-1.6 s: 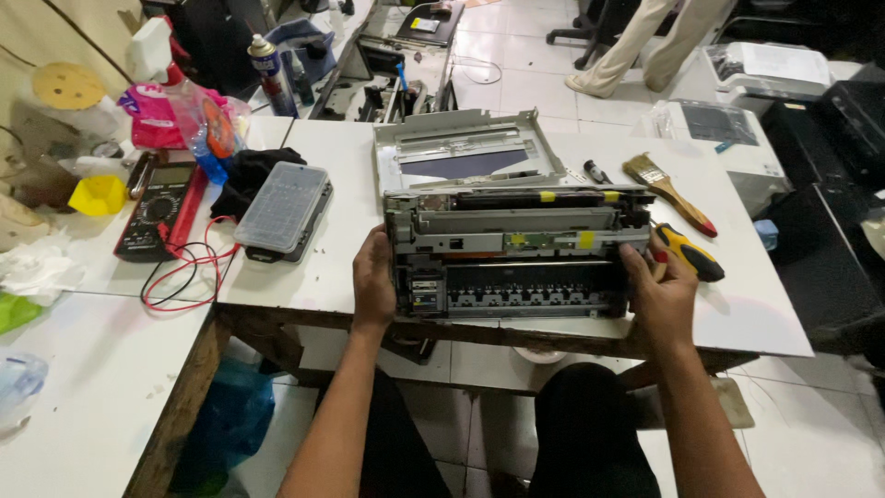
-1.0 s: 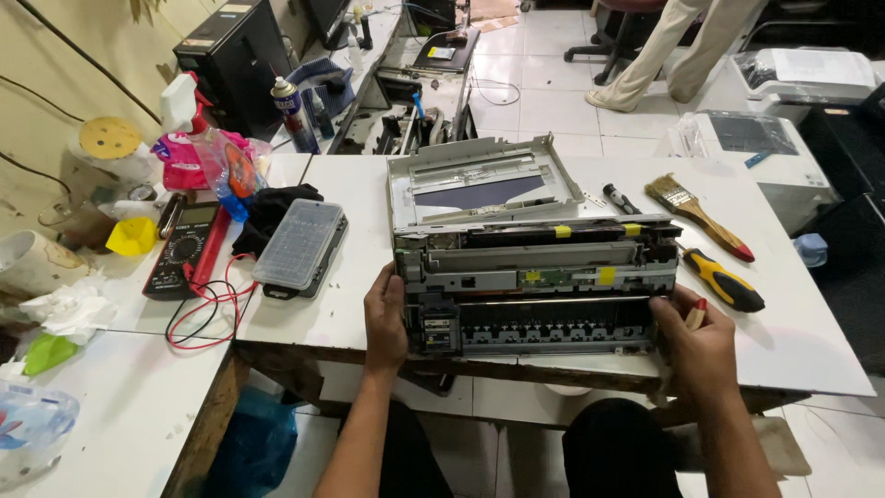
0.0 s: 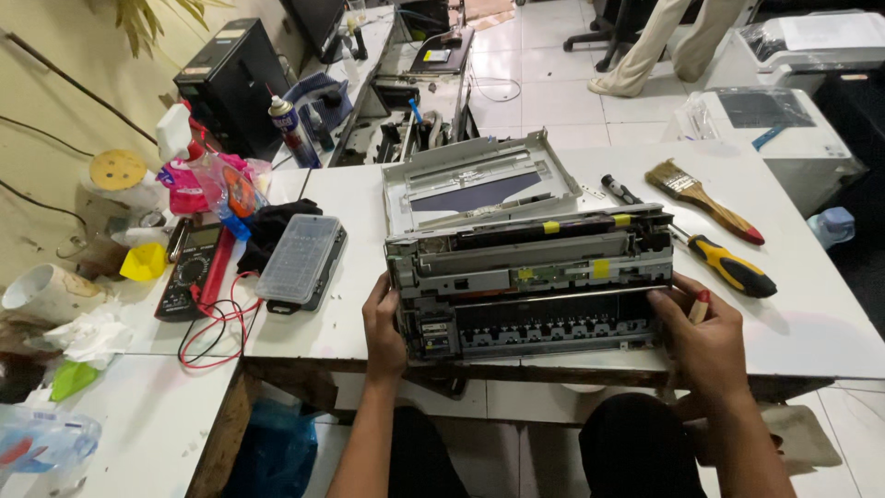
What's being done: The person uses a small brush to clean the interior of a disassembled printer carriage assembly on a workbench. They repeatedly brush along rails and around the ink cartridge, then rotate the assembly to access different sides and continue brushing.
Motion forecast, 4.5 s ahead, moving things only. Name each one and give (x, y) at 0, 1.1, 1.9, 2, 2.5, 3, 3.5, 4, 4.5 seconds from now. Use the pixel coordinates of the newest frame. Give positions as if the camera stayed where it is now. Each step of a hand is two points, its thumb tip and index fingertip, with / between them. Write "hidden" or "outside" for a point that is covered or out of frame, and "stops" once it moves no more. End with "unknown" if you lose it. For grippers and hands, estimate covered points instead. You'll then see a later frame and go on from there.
left hand: (394, 292)/(415, 271) (400, 279)/(413, 262) (408, 280)/(417, 262) (408, 289)/(416, 261) (410, 316)/(418, 260) (404, 283)/(410, 259) (399, 292)/(401, 266) (402, 277)/(409, 266) (415, 283)/(403, 257)

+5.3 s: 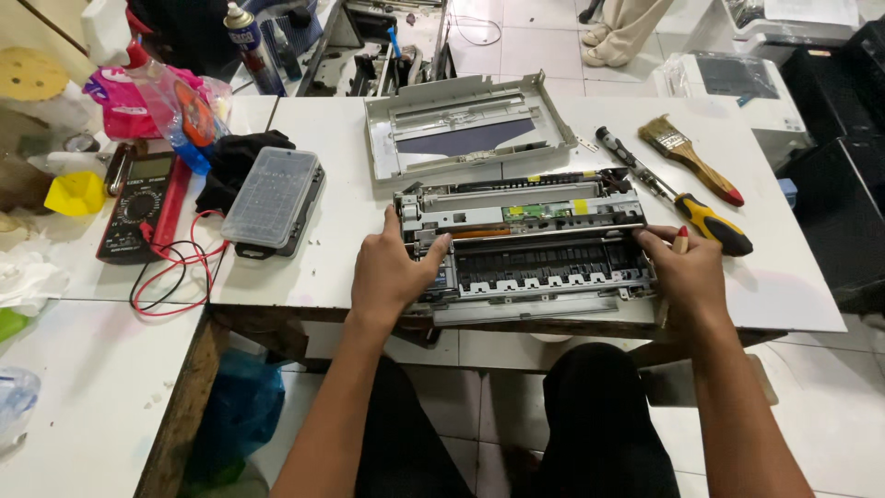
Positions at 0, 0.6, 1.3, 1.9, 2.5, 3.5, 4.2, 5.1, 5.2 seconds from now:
left hand: (447, 238)/(386, 206) (492, 330)/(511, 277) (513, 316)/(519, 278) (585, 314)/(582, 297) (522, 323)/(540, 290) (510, 327)/(489, 249) (449, 327)/(439, 252) (446, 316)/(429, 251) (438, 317)/(430, 251)
right hand: (638, 232)/(639, 231) (636, 238)/(634, 240) (629, 241)/(627, 252) (626, 246)/(623, 242) (629, 243)/(624, 237) (632, 245)/(628, 238) (638, 247)/(632, 238) stops

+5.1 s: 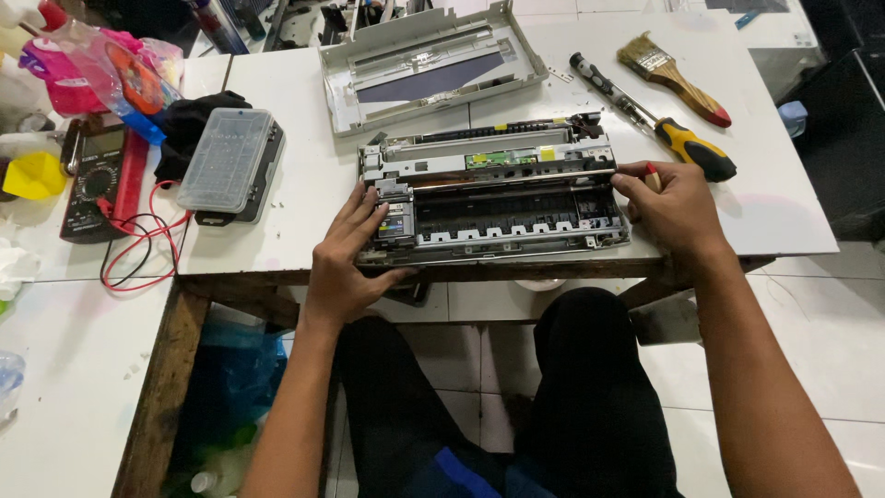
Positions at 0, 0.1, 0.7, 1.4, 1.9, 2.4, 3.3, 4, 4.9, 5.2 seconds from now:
small thin brush with red-tipped handle: (658, 198) (659, 197) (660, 209) (655, 206) (650, 200) (648, 201) (661, 218) stops
left hand: (415, 271)/(389, 204) (408, 273)/(390, 204) (387, 270)/(370, 227) (381, 255)/(362, 214) (390, 257)/(367, 223) (384, 264)/(372, 227) (430, 254)/(413, 226) (426, 271)/(405, 217) (416, 258)/(399, 219) (421, 256)/(399, 219)
right hand: (620, 180)/(615, 175) (618, 180)/(614, 174) (614, 180)/(613, 183) (607, 182)/(609, 181) (607, 188)/(606, 188) (607, 191)/(607, 191) (621, 169)/(623, 183) (625, 171)/(628, 194) (623, 174)/(626, 199) (622, 176)/(621, 196)

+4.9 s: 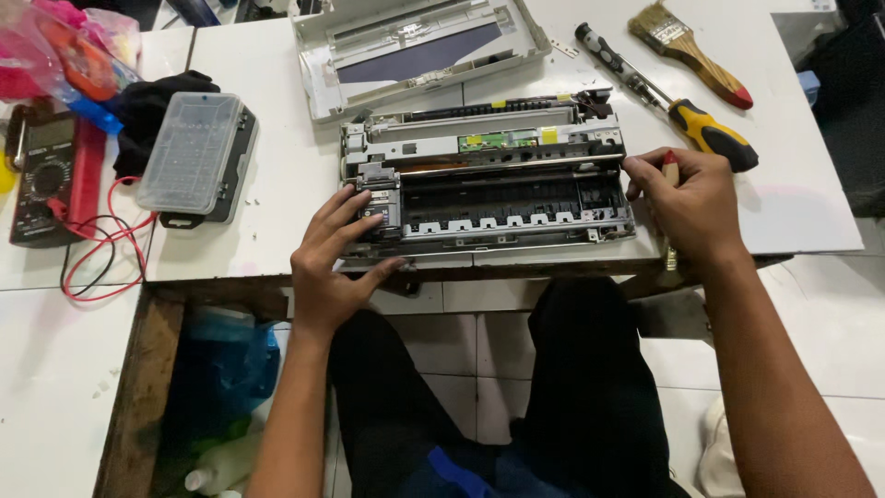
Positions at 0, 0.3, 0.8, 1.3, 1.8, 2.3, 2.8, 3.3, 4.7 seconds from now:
small thin brush with red-tipped handle: (671, 208) (668, 214) (668, 217) (668, 214) (666, 217) (671, 216) (668, 215) (672, 214) (707, 205)
left hand: (401, 258)/(380, 216) (407, 255)/(381, 215) (470, 258)/(476, 222) (477, 259)/(474, 233) (479, 252)/(476, 230) (509, 258)/(500, 219) (563, 251)/(555, 226) (563, 248)/(555, 224) (320, 164)/(317, 145)
right hand: (629, 161)/(632, 188) (629, 162)/(626, 185) (626, 165)/(621, 174) (626, 163)/(621, 177) (626, 161)/(621, 175) (653, 157)/(627, 164) (651, 156)/(629, 161) (654, 157)/(630, 165) (776, 149)/(718, 174)

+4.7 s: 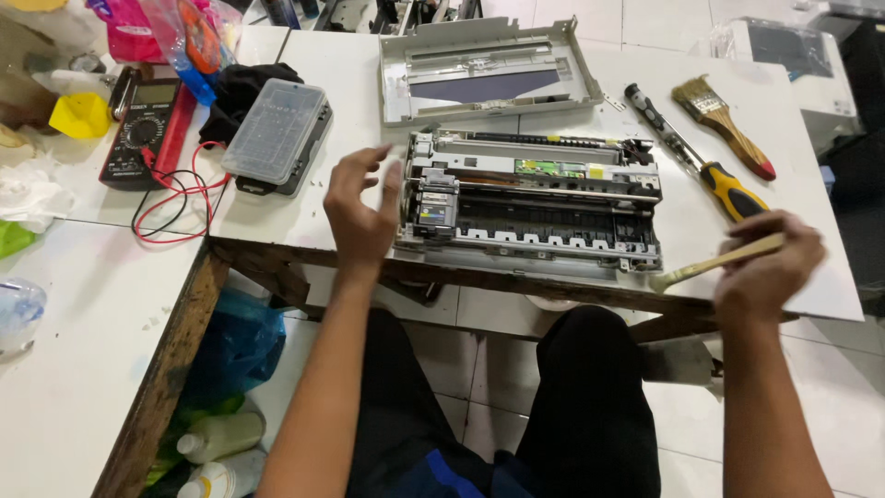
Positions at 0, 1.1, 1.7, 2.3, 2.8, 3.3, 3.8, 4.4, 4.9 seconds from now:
printer carriage assembly: (531, 203) (523, 209) (520, 209) (521, 207) (524, 211) (526, 209) (524, 206) (516, 208) (513, 209)
small thin brush with red-tipped handle: (725, 259) (635, 228) (671, 231) (662, 201) (615, 167) (463, 156) (480, 157) (542, 121) (548, 102)
left hand: (396, 164)/(393, 149) (405, 162)/(413, 143) (400, 166)/(409, 146) (397, 163)/(408, 145) (400, 157)/(408, 146) (401, 158)/(407, 145) (399, 157)/(410, 145) (404, 160)/(408, 146) (412, 169)/(429, 146)
right hand: (791, 218)/(737, 233) (665, 218)/(643, 246) (695, 227)/(670, 252) (681, 190)/(652, 209) (610, 136)/(610, 174) (450, 132)/(455, 169) (468, 155)/(481, 180) (550, 75)/(552, 122) (538, 67)/(545, 109)

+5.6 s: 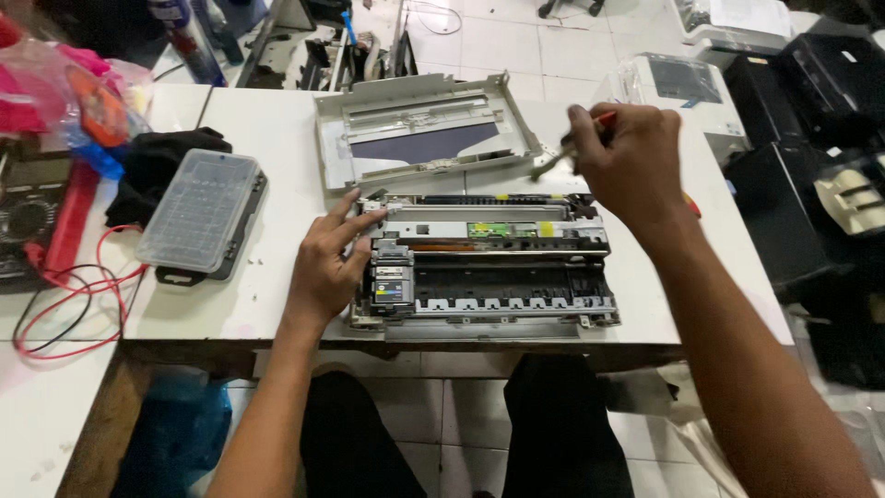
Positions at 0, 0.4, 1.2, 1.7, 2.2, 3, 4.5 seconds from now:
small thin brush with red-tipped handle: (571, 145) (587, 183) (420, 156) (413, 144) (390, 178) (364, 174) (360, 165)
left hand: (363, 240)/(386, 212) (362, 238)/(382, 210) (358, 232)/(351, 197) (363, 230)/(349, 185) (362, 232)/(352, 193) (362, 237)/(351, 193) (359, 232)/(356, 206)
right hand: (570, 101)/(575, 150) (590, 147)/(593, 181) (411, 133)/(425, 169) (392, 108)/(421, 148) (386, 188)/(392, 188) (361, 180)/(370, 186) (360, 164)/(364, 169)

